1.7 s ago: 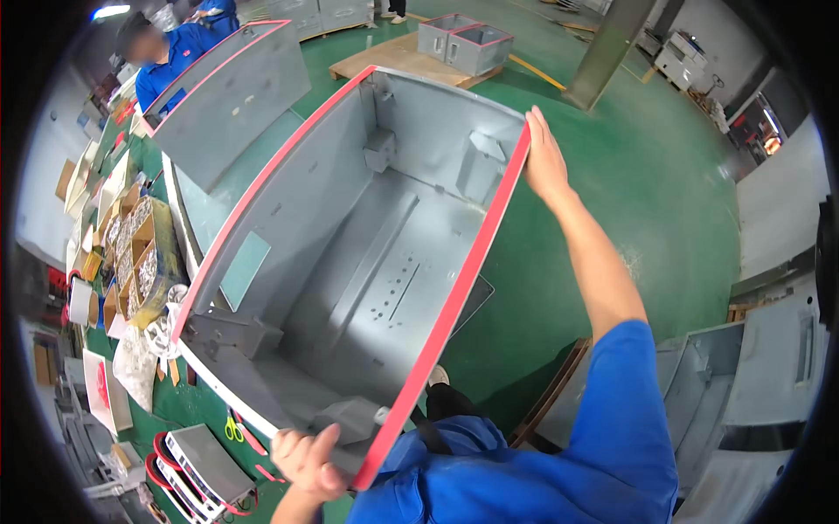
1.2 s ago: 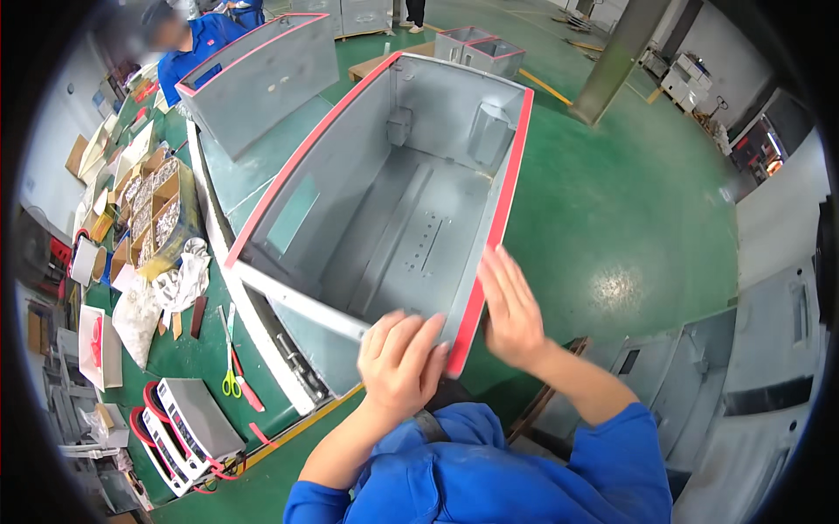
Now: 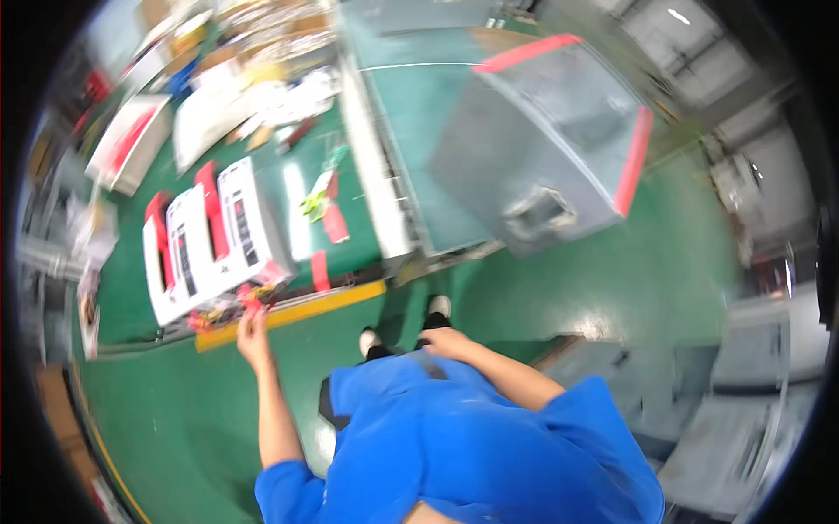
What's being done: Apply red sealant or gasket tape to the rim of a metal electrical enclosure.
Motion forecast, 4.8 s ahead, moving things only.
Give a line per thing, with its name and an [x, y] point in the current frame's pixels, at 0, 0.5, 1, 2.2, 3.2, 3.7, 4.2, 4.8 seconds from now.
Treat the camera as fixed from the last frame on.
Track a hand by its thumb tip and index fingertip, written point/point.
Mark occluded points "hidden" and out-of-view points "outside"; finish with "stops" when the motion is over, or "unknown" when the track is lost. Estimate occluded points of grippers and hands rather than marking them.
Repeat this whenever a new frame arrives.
red tape strip: [252, 301] [367, 344] [501, 262] [567, 148] [554, 154] stops
left hand: [261, 311]/[257, 310] [361, 338]/[358, 338] [436, 271]/[443, 258] [478, 66]/[476, 65] [469, 64]/[464, 66] stops
right hand: [426, 350]/[421, 338] [384, 332]/[382, 308] [568, 274]/[569, 263] [626, 216]/[625, 220] [615, 217]/[612, 222] [614, 218]/[612, 222] [613, 219]/[612, 222] [618, 221]/[617, 219]

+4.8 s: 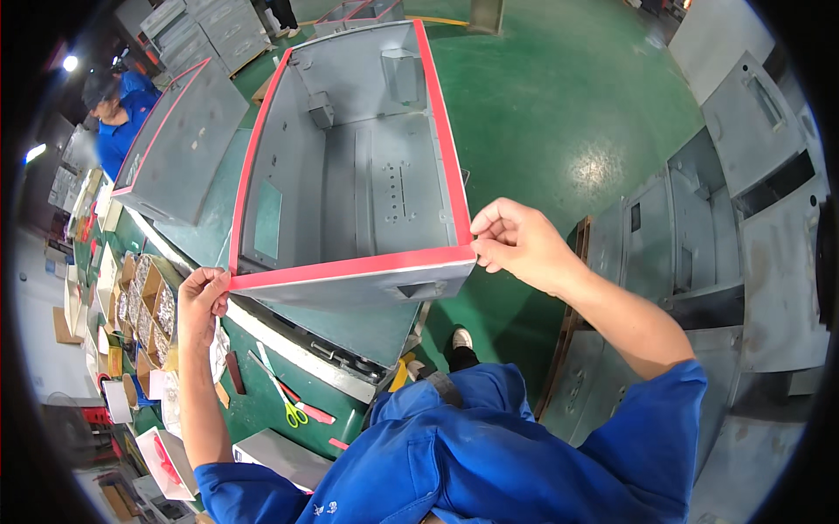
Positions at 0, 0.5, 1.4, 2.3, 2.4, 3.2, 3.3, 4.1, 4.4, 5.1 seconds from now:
red tape strip: [351, 266] [352, 267] [326, 270] [326, 269] [326, 269] [323, 271] [327, 270] [324, 269] [323, 272] [351, 274]
left hand: [224, 273]/[224, 277] [225, 273]/[224, 277] [240, 266]/[237, 271] [243, 272]/[239, 273] [243, 272]/[240, 274] [243, 274]/[239, 274] [244, 274]/[239, 276] [233, 268]/[240, 256] [237, 272]/[239, 256] [230, 287]/[225, 279]
right hand: [476, 242]/[476, 234] [479, 245]/[479, 235] [485, 239]/[493, 227] stops

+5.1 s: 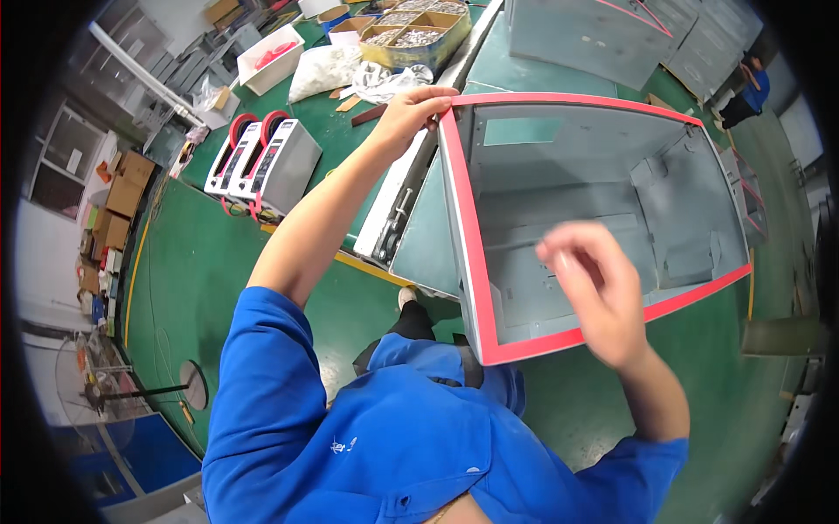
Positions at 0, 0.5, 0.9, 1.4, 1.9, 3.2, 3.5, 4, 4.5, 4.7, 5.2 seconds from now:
gray metal enclosure: [590, 223] [590, 223] [590, 223] [590, 223] [590, 223] [590, 223] [577, 211] [528, 159] [545, 150] stops
left hand: [447, 100]/[456, 95] [408, 208]/[420, 181] [426, 237]/[441, 208] [434, 235]/[455, 208] [443, 227]/[473, 203] [480, 386]/[476, 353] [483, 347]/[477, 297] [407, 242]/[399, 203] [453, 154]/[446, 112] [475, 85]/[455, 56] [494, 126]/[475, 78]
right hand: [561, 263]/[557, 243] [468, 158]/[447, 175] [468, 144]/[441, 158] [469, 143]/[440, 156] [468, 143]/[448, 155] [410, 277]/[413, 209] [403, 134]/[427, 87] [376, 209]/[397, 139] [467, 281]/[469, 226] [570, 196]/[586, 152] [574, 184]/[589, 149]

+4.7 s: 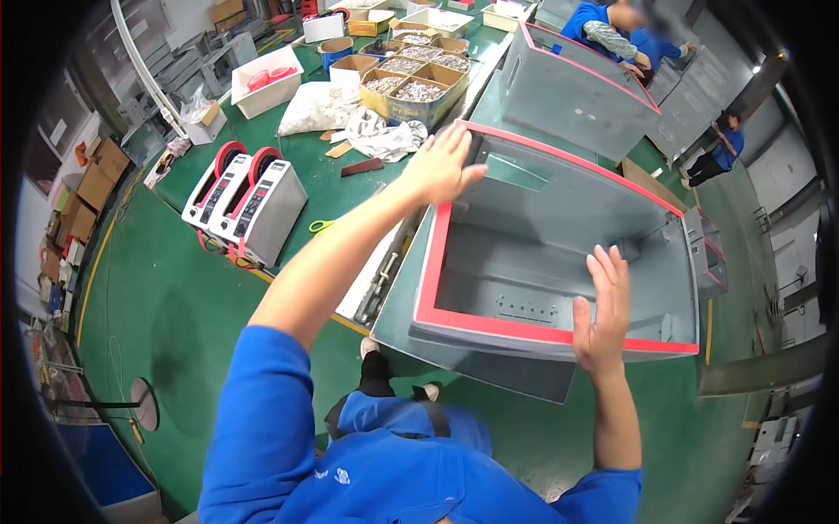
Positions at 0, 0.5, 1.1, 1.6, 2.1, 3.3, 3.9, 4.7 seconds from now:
gray metal enclosure: [553, 249] [553, 249] [512, 260] [536, 269] [563, 283] stops
red tape strip: hidden hidden [233, 255] [234, 290] [486, 419] [705, 288] [688, 262] [682, 265]
left hand: [476, 168]/[457, 131] [493, 218]/[478, 163] [263, 277]/[253, 266] [234, 296]/[234, 302] [473, 419]/[471, 417] [659, 350]/[663, 341] [677, 362]/[677, 360] [680, 360]/[679, 366]
right hand: [563, 299]/[582, 259] [567, 287]/[582, 252] [584, 284]/[580, 265] [571, 288]/[574, 285] [506, 432]/[514, 417] [715, 258]/[715, 254] [682, 200]/[680, 199] [669, 205]/[665, 201]

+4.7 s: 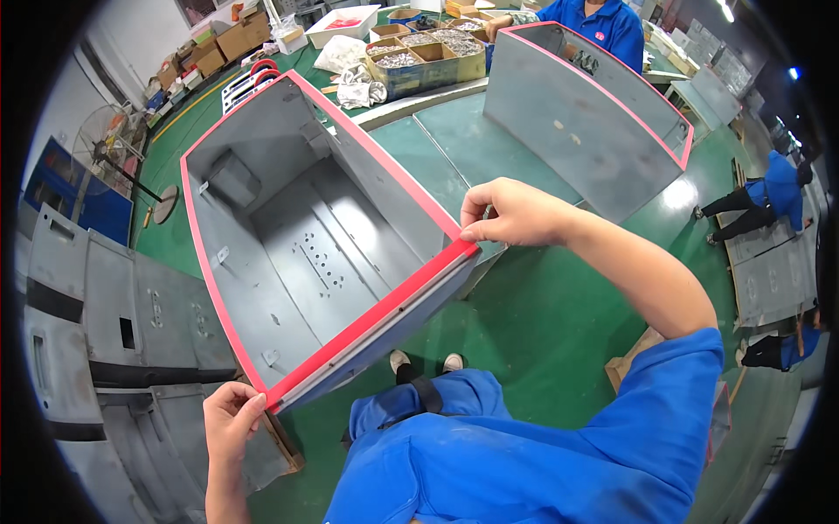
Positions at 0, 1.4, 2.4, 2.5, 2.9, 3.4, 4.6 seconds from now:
red tape strip: [371, 318] [377, 325] [379, 326] [379, 326] [380, 326] [380, 329] [368, 336]
left hand: [261, 398]/[258, 401] [261, 405]/[255, 406] [263, 406]/[257, 408] [263, 406]/[257, 409] [263, 407]/[257, 409] [263, 407]/[257, 409] [275, 397]/[276, 399]

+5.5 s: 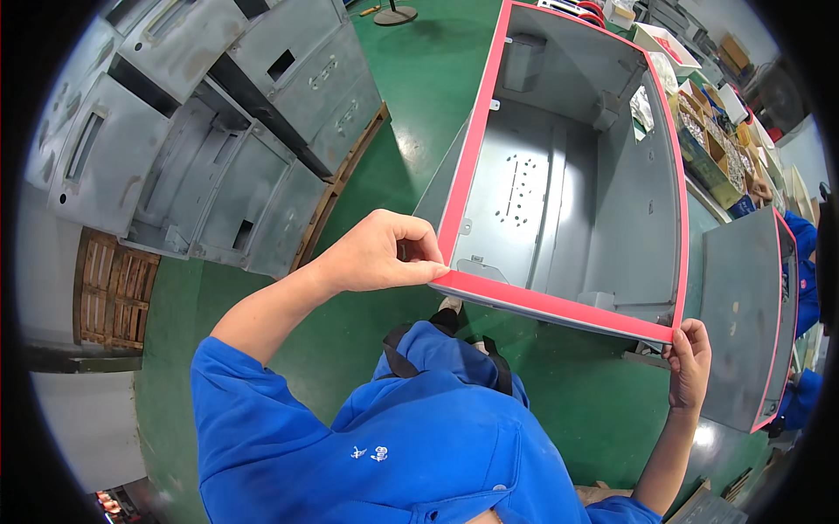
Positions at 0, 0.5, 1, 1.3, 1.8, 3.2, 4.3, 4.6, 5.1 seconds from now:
red tape strip: [553, 305] [559, 307] [569, 299] [580, 310] stops
left hand: [440, 272]/[432, 272] [437, 275]/[432, 265] [422, 291]/[448, 273] [435, 293]/[453, 295] [576, 276]/[590, 288] [624, 312]/[619, 336] [551, 301]/[580, 291] [405, 292]/[463, 299] [410, 293]/[448, 300]
right hand: [677, 330]/[680, 328] [678, 331]/[680, 329] [674, 329]/[671, 329] [683, 343]/[676, 339] [688, 348]/[674, 344] [607, 356]/[638, 334] [536, 334]/[563, 306] [486, 317]/[512, 297] [611, 359]/[639, 329]

